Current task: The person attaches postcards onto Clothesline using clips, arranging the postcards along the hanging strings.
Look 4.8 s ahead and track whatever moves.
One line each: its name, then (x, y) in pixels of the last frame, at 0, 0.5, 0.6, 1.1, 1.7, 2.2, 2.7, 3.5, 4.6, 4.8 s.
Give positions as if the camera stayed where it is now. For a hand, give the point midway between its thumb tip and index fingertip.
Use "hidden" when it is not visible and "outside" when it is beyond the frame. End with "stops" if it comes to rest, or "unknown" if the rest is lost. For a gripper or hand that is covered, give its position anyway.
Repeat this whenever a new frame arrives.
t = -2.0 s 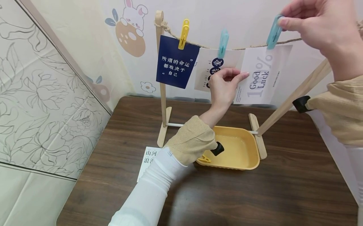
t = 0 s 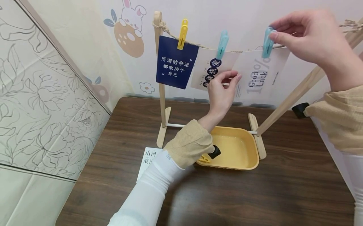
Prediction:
left hand: (246, 73) (242, 78) (242, 79) (233, 90) (222, 100) (214, 112) (208, 124) (201, 137) (198, 145) (199, 145)
right hand: (279, 31) (280, 33) (281, 33) (294, 30) (302, 49) (286, 78) (266, 102) (237, 132) (216, 148) (214, 150)

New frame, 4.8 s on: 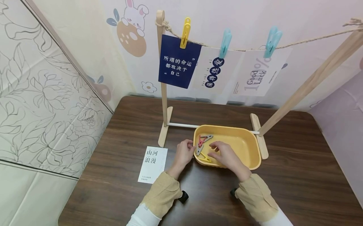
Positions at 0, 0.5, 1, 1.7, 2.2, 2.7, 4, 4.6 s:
yellow clothespin: (205, 158) (205, 158) (203, 156) hidden hidden hidden (217, 153) (220, 152)
left hand: (200, 146) (200, 146) (201, 146) (200, 146) (201, 146) (200, 146) (170, 150) (157, 155)
right hand: (215, 151) (211, 156) (210, 157) (209, 157) (208, 156) (207, 156) (222, 151) (227, 151)

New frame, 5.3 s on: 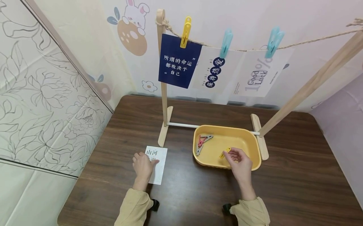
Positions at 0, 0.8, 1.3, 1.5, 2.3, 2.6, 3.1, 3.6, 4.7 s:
yellow clothespin: (225, 153) (228, 154) (232, 156) (235, 156) (248, 156) (253, 155) (262, 151) (269, 145) (292, 125)
white postcard with dark green Chinese characters: (154, 165) (154, 167) (153, 168) (152, 168) (153, 166) (156, 164) (162, 159) (169, 152) (197, 139)
left hand: (156, 160) (154, 162) (151, 162) (149, 162) (150, 160) (152, 159) (159, 155) (164, 149) (190, 136)
right hand: (232, 152) (235, 152) (242, 155) (245, 156) (258, 157) (264, 156) (271, 153) (279, 147) (306, 123)

